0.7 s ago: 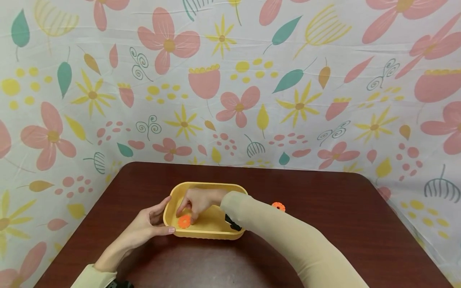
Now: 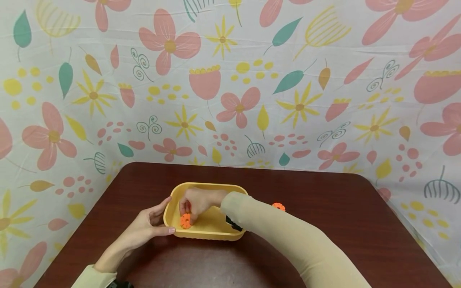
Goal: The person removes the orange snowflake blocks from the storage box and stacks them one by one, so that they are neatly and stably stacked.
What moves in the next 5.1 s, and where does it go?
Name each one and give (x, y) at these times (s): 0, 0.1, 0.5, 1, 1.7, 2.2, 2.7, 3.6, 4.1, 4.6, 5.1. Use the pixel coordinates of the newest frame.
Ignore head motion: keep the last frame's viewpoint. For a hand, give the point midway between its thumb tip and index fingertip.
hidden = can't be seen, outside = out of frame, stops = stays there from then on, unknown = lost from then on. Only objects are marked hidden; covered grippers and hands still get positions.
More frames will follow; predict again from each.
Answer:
orange snowflake block: (186, 221) (186, 221) (186, 220) (187, 219) (186, 213) (192, 200) (210, 195) (251, 194) (276, 203) (280, 207) (279, 208)
right hand: (194, 220) (195, 220) (193, 221) (195, 221) (193, 214) (199, 202) (217, 199) (258, 195) (283, 204) (288, 207) (288, 209)

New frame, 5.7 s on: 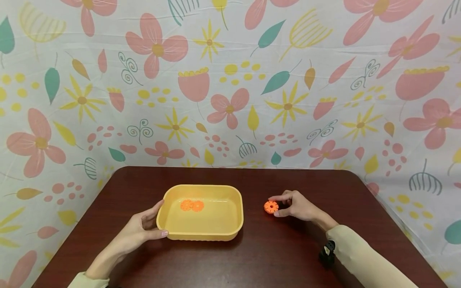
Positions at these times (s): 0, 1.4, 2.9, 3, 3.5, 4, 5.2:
right hand: (279, 207) (279, 207) (230, 202) (225, 203) (212, 209) (209, 210) (205, 211)

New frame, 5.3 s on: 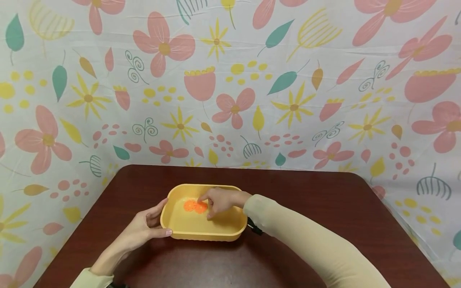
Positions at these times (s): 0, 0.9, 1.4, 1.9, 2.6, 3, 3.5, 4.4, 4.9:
orange snowflake block: (201, 207) (203, 214) (203, 216) (201, 213) (203, 213) (202, 211) (205, 208) (233, 202) (258, 201)
right hand: (210, 212) (211, 215) (211, 217) (210, 214) (211, 214) (210, 212) (214, 208) (242, 202) (267, 201)

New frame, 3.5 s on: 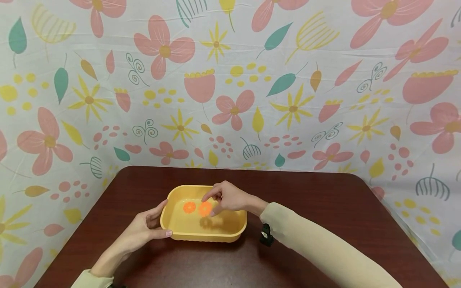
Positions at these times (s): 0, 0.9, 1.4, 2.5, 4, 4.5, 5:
orange snowflake block: (205, 209) (233, 202) (258, 201) (276, 207) stops
right hand: (213, 209) (241, 202) (266, 202) (285, 207) (284, 208) (284, 209) (278, 202)

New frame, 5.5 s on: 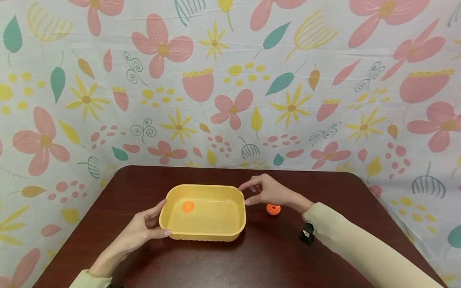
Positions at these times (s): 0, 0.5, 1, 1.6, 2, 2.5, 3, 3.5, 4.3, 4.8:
orange snowflake block: (188, 206) (188, 206) (188, 206) (188, 206) (188, 206) (189, 214) (188, 215) stops
right hand: (249, 197) (219, 202) (202, 202) (198, 206) (197, 208) (199, 214) (194, 217) stops

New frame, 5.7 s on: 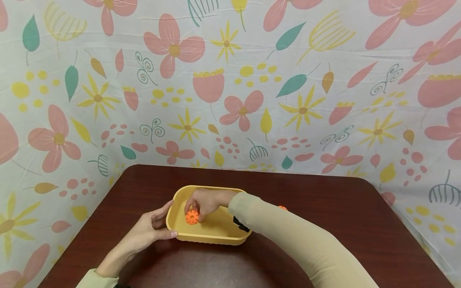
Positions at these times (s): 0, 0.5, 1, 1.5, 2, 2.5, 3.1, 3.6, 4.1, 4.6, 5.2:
orange snowflake block: (192, 217) (192, 213) (196, 206) (212, 201) (236, 198) (264, 198) (282, 207) (284, 210) stops
right hand: (200, 219) (200, 215) (204, 207) (220, 203) (243, 200) (272, 201) (290, 208) (292, 211) stops

